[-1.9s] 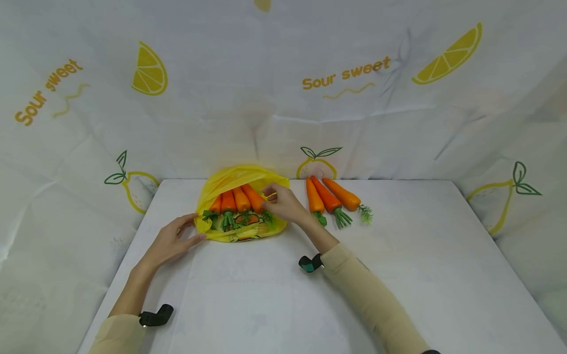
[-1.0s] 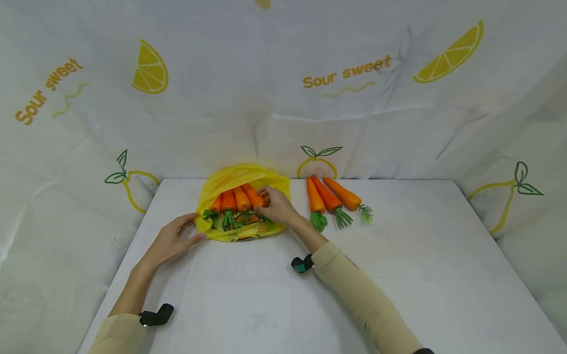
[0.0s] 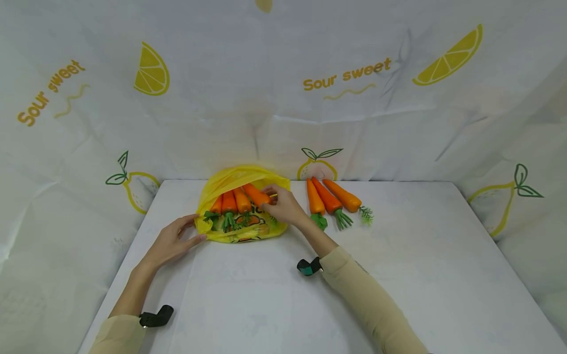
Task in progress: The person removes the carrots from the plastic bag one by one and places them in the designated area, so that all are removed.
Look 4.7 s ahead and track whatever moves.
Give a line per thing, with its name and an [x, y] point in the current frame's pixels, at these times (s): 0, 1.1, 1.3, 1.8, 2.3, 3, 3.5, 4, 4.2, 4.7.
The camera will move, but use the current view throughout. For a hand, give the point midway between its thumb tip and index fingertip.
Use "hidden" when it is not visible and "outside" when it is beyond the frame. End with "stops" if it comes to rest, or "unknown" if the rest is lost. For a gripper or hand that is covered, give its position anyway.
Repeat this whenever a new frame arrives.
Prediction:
orange carrot with feathery leaves: [257, 196] [264, 199] [271, 195] [304, 180] [340, 174] [365, 181] [367, 185] [365, 192] stops
right hand: [266, 200] [277, 199] [286, 195] [320, 182] [357, 176] [381, 181] [382, 185] [381, 191] [381, 193] [379, 196]

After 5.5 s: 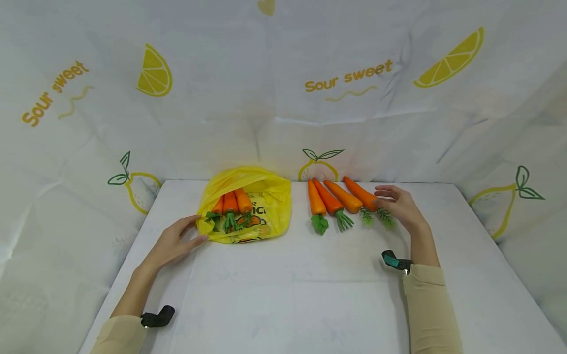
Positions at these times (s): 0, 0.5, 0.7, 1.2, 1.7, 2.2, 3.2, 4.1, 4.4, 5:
right hand: [382, 194] [376, 187] [366, 185] [346, 177] [325, 177] [297, 182] [256, 201] [248, 205] stops

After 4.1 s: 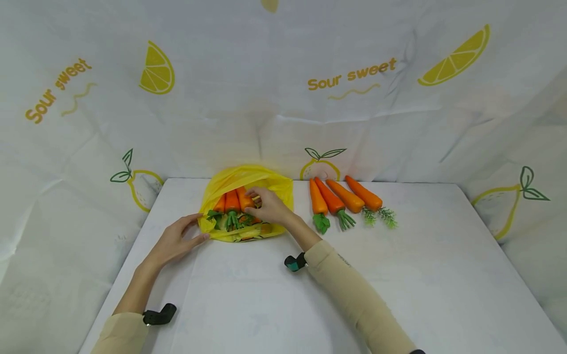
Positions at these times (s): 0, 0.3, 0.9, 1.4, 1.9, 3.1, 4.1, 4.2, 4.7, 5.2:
orange carrot with feathery leaves: [245, 199] [245, 199] [246, 199] [248, 200] [249, 202] [277, 201] [303, 191] [303, 191] [300, 196] [298, 197]
right hand: [250, 204] [247, 204] [246, 205] [249, 208] [253, 213] [285, 216] [309, 201] [308, 200] [305, 201] [303, 204]

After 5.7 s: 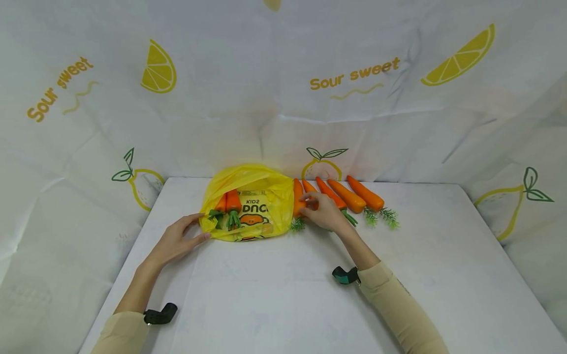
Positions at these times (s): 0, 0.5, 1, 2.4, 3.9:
dark orange carrot with green stalks: [233, 201] [233, 201] [233, 201] [233, 203] [262, 209]
right hand: [306, 206] [301, 201] [275, 199] [234, 205] [272, 217]

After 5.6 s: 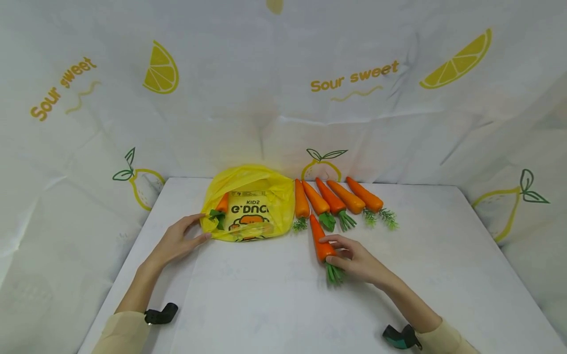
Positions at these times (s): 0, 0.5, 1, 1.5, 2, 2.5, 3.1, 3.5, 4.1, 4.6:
dark orange carrot with green stalks: [321, 242] [317, 243] [306, 238] stops
right hand: [328, 252] [326, 252] [326, 254] [326, 249] [322, 231] [298, 217] [268, 209] [250, 204] [231, 207] [225, 209]

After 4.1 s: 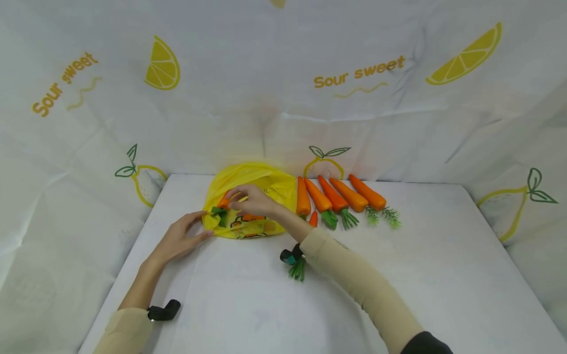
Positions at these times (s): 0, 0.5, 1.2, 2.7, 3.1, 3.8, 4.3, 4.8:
orange carrot with broad leaves: [224, 202] [224, 202] [228, 201] [244, 196] [251, 196] [285, 206] [317, 214] [342, 234]
right hand: [233, 204] [226, 206] [227, 203] [250, 201] [260, 201] [298, 212] [331, 220] [354, 238]

